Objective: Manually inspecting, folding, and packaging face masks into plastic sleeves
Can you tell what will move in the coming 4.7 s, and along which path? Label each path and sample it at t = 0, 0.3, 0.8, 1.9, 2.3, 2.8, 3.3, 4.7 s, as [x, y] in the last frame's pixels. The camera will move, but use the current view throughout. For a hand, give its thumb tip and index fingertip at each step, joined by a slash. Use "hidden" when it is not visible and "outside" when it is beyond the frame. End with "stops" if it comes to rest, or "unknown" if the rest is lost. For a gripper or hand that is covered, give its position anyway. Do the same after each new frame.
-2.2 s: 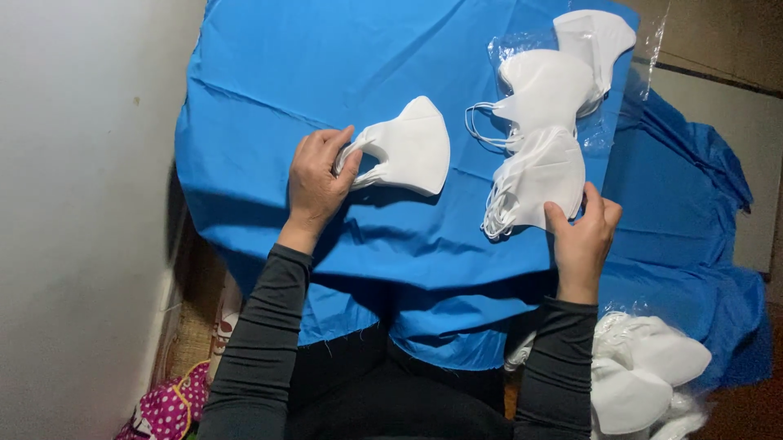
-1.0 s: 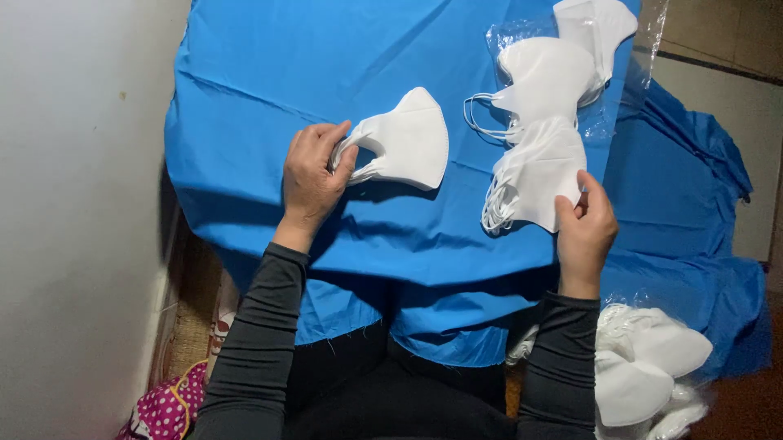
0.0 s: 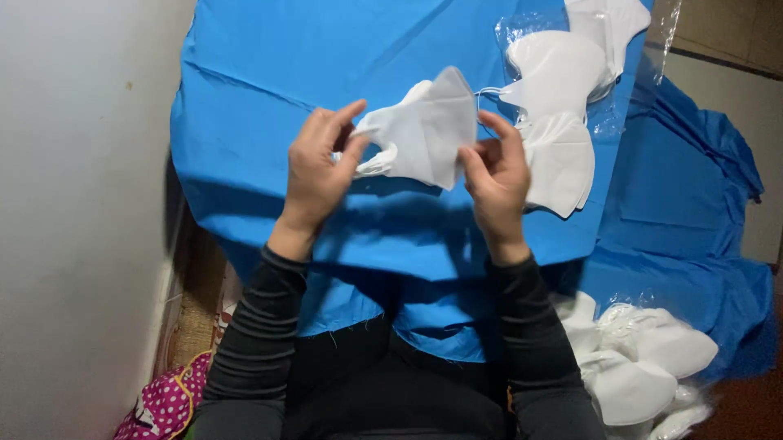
white face mask: [429, 131] [416, 134] [413, 138] [416, 137] [416, 137] [416, 137] hidden hidden
white face mask: [558, 169] [558, 169] [558, 169] [558, 169] [556, 170] [564, 175] [449, 135] [416, 132]
left hand: [366, 136]/[363, 101] [363, 140]/[363, 112] [357, 145]/[360, 121] [364, 140]/[356, 116] [364, 141]/[356, 116] [360, 140]/[352, 116] [403, 155]/[397, 115] [367, 145]/[355, 115]
right hand: [464, 147]/[483, 114] [447, 147]/[454, 120] [441, 148]/[437, 136] [560, 196]/[599, 175] [562, 196]/[601, 171] [597, 197]/[598, 190] [476, 168]/[493, 131] [496, 171]/[500, 147]

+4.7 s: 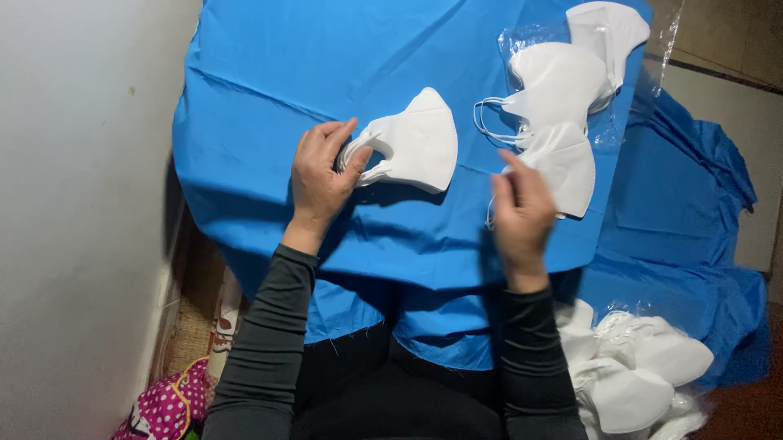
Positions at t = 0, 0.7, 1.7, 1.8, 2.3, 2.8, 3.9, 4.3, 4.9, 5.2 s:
white face mask: [559, 172] [565, 173] [481, 152] [466, 139] [422, 141] stops
white face mask: hidden hidden hidden [559, 173] [559, 173] [559, 173] [559, 173] [561, 173] [568, 184] [513, 179]
left hand: [369, 149]/[357, 119] [366, 146]/[357, 124] [426, 188]/[408, 112] [405, 160]/[400, 115] [367, 142]/[370, 114] [362, 155]/[367, 132] [367, 147]/[357, 124] [366, 147]/[357, 124] [366, 150]/[356, 121] [459, 235]/[447, 153]
right hand: [498, 176]/[502, 152] [558, 198]/[620, 171] [510, 185]/[517, 159] [492, 173]/[507, 139] [454, 163]/[465, 133] [450, 164]/[449, 142] [556, 199]/[601, 178] [557, 198]/[604, 176] [580, 211]/[590, 211] [531, 205]/[533, 203]

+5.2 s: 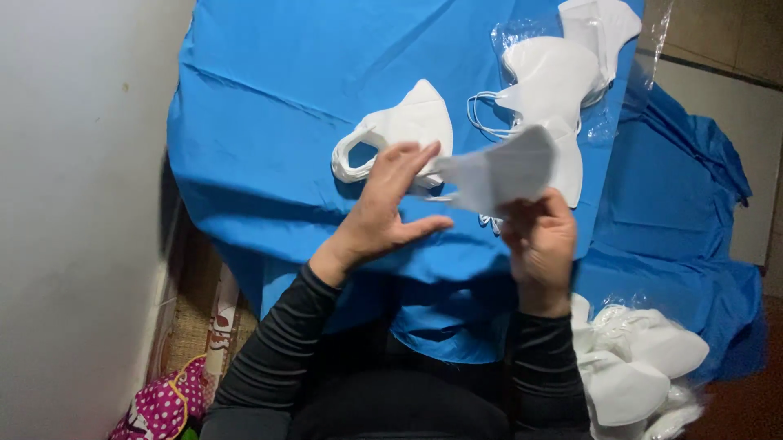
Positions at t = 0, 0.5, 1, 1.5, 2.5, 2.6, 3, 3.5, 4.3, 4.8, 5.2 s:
white face mask: [504, 171] [422, 133] [415, 137] [418, 136] [418, 136] [418, 136] [418, 136] hidden hidden hidden hidden
white face mask: hidden [545, 169] [545, 169] [545, 169] [550, 168] [548, 169] [513, 171] [425, 130] [416, 138] stops
left hand: [452, 228]/[438, 145] [368, 124]/[373, 101] [358, 149]/[359, 121] [371, 149]/[358, 117] [366, 144]/[356, 119] [367, 144]/[357, 119] [418, 188]/[393, 106] [363, 133]/[364, 101] [362, 152]/[359, 118] [359, 142]/[346, 114] [358, 141]/[348, 115]
right hand: [524, 198]/[526, 196] [445, 170]/[469, 131] [435, 173]/[440, 151] [451, 182]/[460, 152] [560, 192]/[580, 176] [572, 191]/[578, 186] [544, 195]/[542, 186] [457, 156]/[477, 118] [443, 164]/[441, 140] [562, 191]/[606, 168] [550, 192]/[595, 169]

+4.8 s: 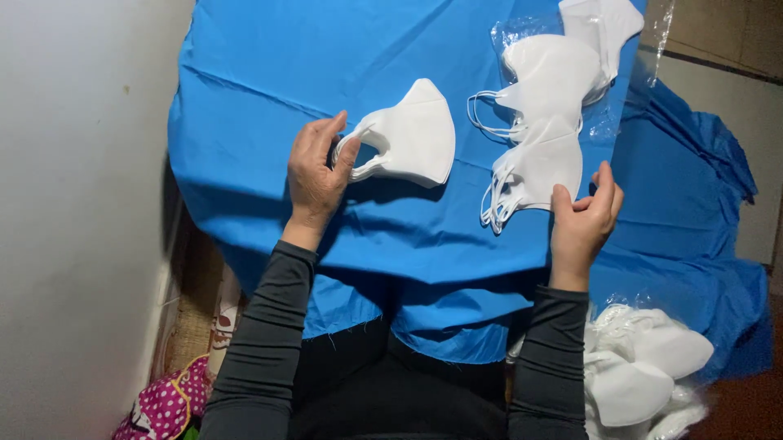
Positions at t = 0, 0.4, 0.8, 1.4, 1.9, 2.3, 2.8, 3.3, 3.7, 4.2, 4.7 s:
white face mask: [546, 165] [546, 165] [554, 175] [456, 147] [418, 131] stops
left hand: [358, 141]/[345, 112] [356, 139]/[346, 113] [356, 141]/[345, 112] [396, 160]/[393, 117] [364, 138]/[366, 108] [361, 143]/[359, 114] [367, 146]/[351, 110] [360, 142]/[347, 113] stops
right hand: [563, 188]/[607, 165] [551, 189]/[596, 166] [576, 197]/[578, 192] [481, 177]/[497, 145] [452, 153]/[465, 118] [445, 153]/[446, 129] [464, 161]/[463, 135] [549, 184]/[585, 159] [542, 183]/[580, 157] [542, 182]/[574, 157] [553, 183]/[564, 180]

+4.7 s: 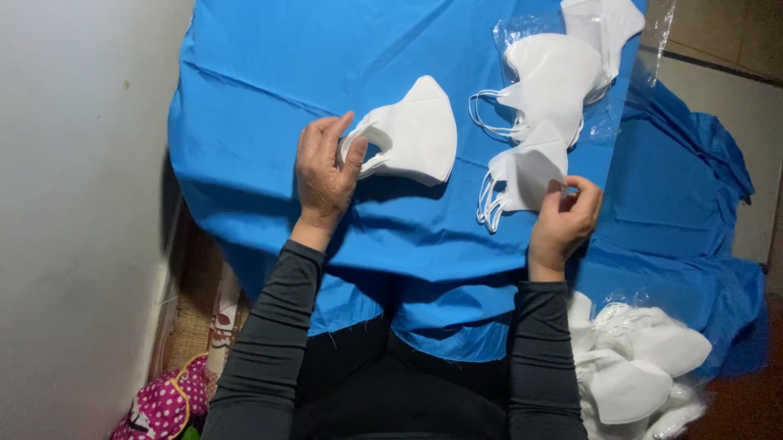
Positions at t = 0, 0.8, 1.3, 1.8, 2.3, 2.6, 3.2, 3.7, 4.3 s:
white face mask: [535, 176] [443, 134] [415, 132] [421, 132] [421, 132] [421, 132] hidden hidden hidden
white face mask: hidden [540, 170] [540, 170] [540, 170] [530, 175] [514, 189] [419, 131] [420, 133] hidden
left hand: [363, 142]/[351, 113] [387, 135]/[383, 91] [362, 146]/[361, 116] [376, 149]/[356, 114] [358, 145]/[341, 112] [429, 183]/[406, 117] [365, 130]/[361, 100] [398, 127]/[365, 92] [429, 135]/[391, 108]
right hand: [555, 184]/[566, 182] [477, 150]/[495, 117] [449, 135]/[444, 116] [474, 156]/[477, 132] [547, 186]/[585, 161] [543, 193]/[547, 185] [452, 141]/[463, 107] [452, 160]/[473, 132] [442, 165]/[465, 134]

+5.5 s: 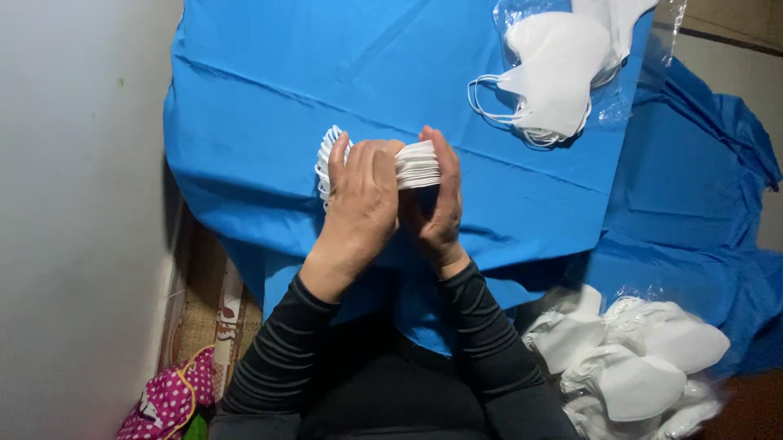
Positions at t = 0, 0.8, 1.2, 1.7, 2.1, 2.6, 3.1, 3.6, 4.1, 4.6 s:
stack of white face masks: [398, 166] [394, 172] [398, 176] [424, 189] [432, 183] [417, 193] [399, 241] [365, 246] [382, 234] [419, 205]
clear plastic sleeve: hidden hidden hidden hidden hidden [634, 16] [580, 10] outside outside [333, 110]
left hand: [383, 171]/[401, 145] [400, 172]/[397, 155] [403, 178]/[394, 161] [374, 230]/[381, 172] [392, 208]/[380, 159] [479, 28]/outside outside outside outside [342, 129]/[340, 69]
right hand: [392, 195]/[437, 134] [406, 184]/[434, 135] [427, 195]/[465, 132] [460, 197]/[460, 170] [455, 186]/[461, 165] [440, 193]/[443, 176] [395, 241]/[401, 217] [382, 252]/[387, 241] [414, 238]/[417, 216] [452, 211]/[457, 188]

